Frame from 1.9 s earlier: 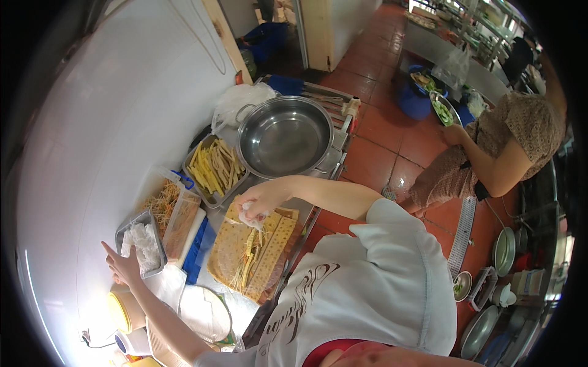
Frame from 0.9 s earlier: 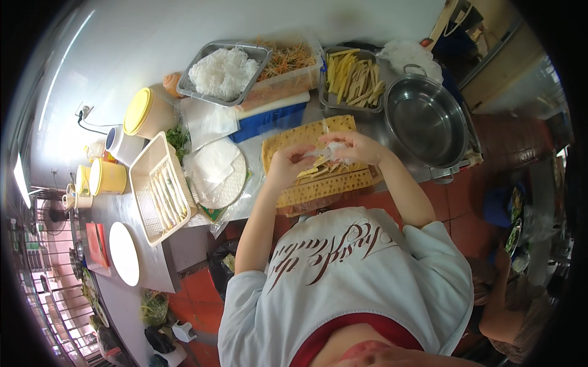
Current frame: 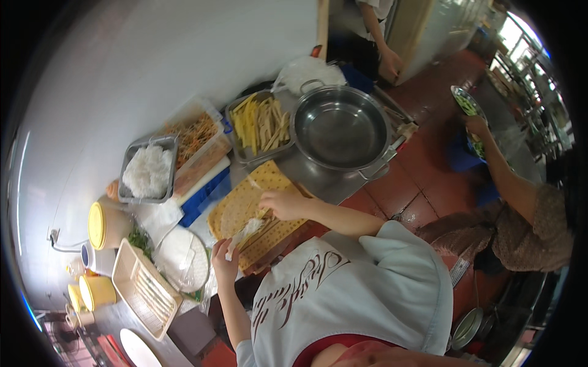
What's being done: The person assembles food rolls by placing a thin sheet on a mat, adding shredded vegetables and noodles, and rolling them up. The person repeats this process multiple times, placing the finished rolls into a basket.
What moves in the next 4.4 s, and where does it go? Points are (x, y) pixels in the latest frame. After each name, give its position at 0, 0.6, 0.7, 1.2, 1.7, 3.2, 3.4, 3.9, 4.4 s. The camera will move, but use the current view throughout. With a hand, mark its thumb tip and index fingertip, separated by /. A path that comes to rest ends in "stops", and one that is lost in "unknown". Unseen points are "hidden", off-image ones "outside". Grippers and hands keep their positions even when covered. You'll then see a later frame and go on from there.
clump of white noodles: (246, 230) (249, 231) (249, 233) (256, 224) (259, 222) (256, 223) (256, 223) (252, 231) hidden
left hand: (235, 249)/(230, 240) (230, 251)/(225, 246) (232, 251)/(228, 245) (239, 250)/(233, 243) (268, 262)/(265, 256) (264, 257)/(259, 256) (272, 264)/(266, 261) (273, 267)/(270, 260) (257, 228)/(254, 224)
right hand: (274, 210)/(263, 208) (268, 212)/(257, 206) (266, 218)/(257, 213) (277, 207)/(273, 203) (286, 209)/(281, 202) (287, 243)/(286, 240) (288, 241)/(289, 238) (267, 223)/(268, 219) (253, 204)/(258, 197)

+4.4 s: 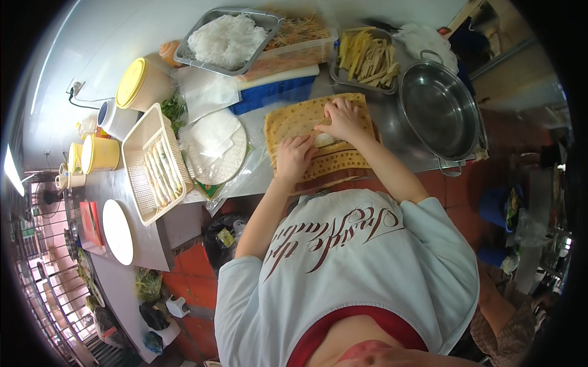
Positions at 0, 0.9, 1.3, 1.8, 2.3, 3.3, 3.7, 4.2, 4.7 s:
rice paper wrap with filling: (318, 140) (321, 134) (320, 135) (318, 133) (314, 126) (300, 110) (315, 123) (300, 107) (151, 163)
left hand: (314, 150)/(313, 145) (312, 141)/(312, 137) (311, 141)/(310, 138) (310, 139)/(310, 134) (300, 127)/(302, 120) (287, 111)/(287, 105) (303, 132)/(305, 119) (306, 113)/(299, 102) (156, 170)/(150, 173)
right hand: (319, 125)/(327, 121) (331, 174)/(330, 168) (333, 178)/(330, 171) (327, 133)/(322, 127) (329, 125)/(323, 122) (318, 110)/(312, 102) (330, 123)/(323, 110) (324, 103)/(315, 82) (340, 124)/(333, 115)

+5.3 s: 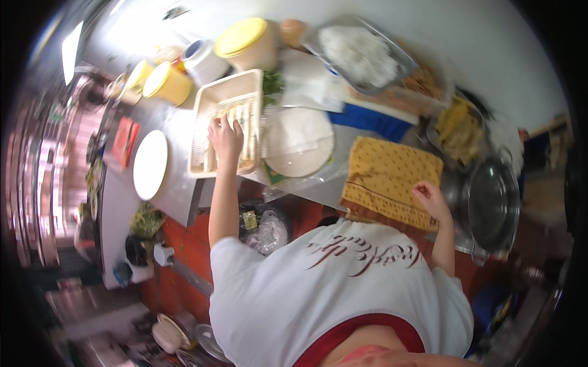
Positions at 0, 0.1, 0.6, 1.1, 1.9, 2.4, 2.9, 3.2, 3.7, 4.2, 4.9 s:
round rice paper sheet: hidden hidden hidden (297, 142) (304, 141) (492, 171) (512, 208) (517, 258) (463, 191) (397, 183) (392, 182)
left hand: (238, 127)/(233, 122) (299, 160)/(297, 150) (348, 212)/(349, 209) (314, 166)/(311, 163) (325, 183)/(314, 174) (305, 165)/(290, 156) (307, 156)/(300, 146) (349, 187)/(344, 174) (347, 187)/(343, 178) (345, 185)/(344, 181) (344, 187)/(344, 183)
right hand: (413, 198)/(415, 192) (415, 214)/(421, 208) (422, 229)/(426, 227) (413, 208)/(415, 207) (329, 154)/(334, 157) (510, 208)/(512, 200) (523, 229)/(528, 223) (522, 272)/(525, 268) (483, 217)/(487, 205) (387, 178)/(402, 159) (401, 191)/(409, 175)

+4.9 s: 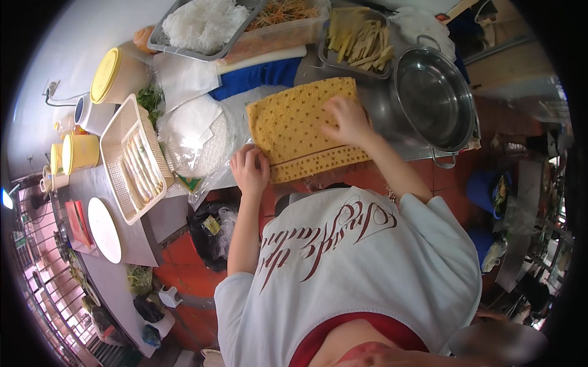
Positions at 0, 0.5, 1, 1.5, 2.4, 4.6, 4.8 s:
round rice paper sheet: (310, 125) (307, 124) (350, 120) (301, 138) (299, 145) (311, 133) (311, 133)
square translucent rice paper sheet: hidden hidden hidden hidden hidden (308, 74) (306, 101)
left hand: (261, 156)/(258, 152) (279, 162)/(264, 150) (280, 163)/(266, 152) (264, 155)/(274, 149) (271, 159)/(276, 155) (285, 127)/(280, 123) (285, 152)/(283, 149)
right hand: (323, 130)/(325, 109) (327, 115)/(334, 100) (397, 114)/(390, 101) (337, 168)/(330, 153) (351, 129)/(352, 119) (342, 55)/(335, 54) (321, 71)/(315, 71)

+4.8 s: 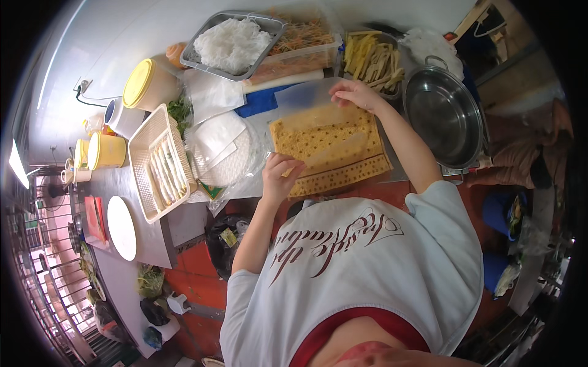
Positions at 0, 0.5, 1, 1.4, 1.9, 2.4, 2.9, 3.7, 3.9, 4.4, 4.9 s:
bunch of shredded vegetables: hidden hidden hidden hidden (313, 36) (324, 68) (323, 151) (318, 154) stops
left hand: (301, 167)/(300, 164) (296, 132)/(289, 128) (283, 168)/(274, 159) (287, 170)/(280, 163) (288, 170)/(282, 165) (286, 167)/(282, 165) (318, 166)/(312, 142) (307, 163)/(309, 149) (305, 163)/(306, 147) (303, 165)/(297, 142) (310, 166)/(299, 141)
right hand: (336, 93)/(331, 94) (337, 106)/(332, 98) (325, 72)/(320, 66) (309, 36)/(300, 28) (318, 35)/(314, 26) (337, 65)/(335, 61) (341, 168)/(332, 136) (334, 174)/(325, 139) (333, 166)/(328, 147) (324, 79)/(324, 58) (319, 35)/(315, 31)

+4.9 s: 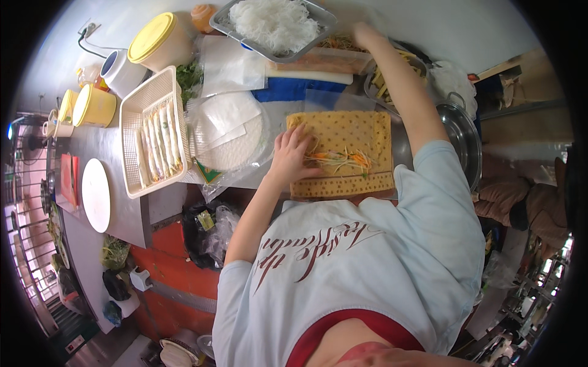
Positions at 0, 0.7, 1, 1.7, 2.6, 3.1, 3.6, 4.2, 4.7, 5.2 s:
small pinch of shredded vegetables: hidden (367, 59) (312, 155) (327, 159) (315, 157) stops
pale food strip: hidden hidden hidden hidden (412, 90) (329, 163) (323, 162) (328, 163) stops
left hand: (318, 168)/(312, 140) (301, 171)/(297, 150) (307, 168)/(302, 148) (326, 167)/(325, 146) (285, 155)/(280, 148) (317, 171)/(316, 159) (304, 167)/(309, 162) (288, 157)/(288, 150) (304, 139)/(311, 131) (327, 115)/(331, 104)
right hand: (357, 40)/(352, 35) (372, 57)/(369, 56) (324, 154)/(317, 146) (357, 169)/(358, 153) (413, 79)/(416, 74) (339, 168)/(338, 163) (338, 170)/(339, 164) (400, 83)/(402, 74) (400, 83)/(402, 78) (406, 67)/(408, 67)

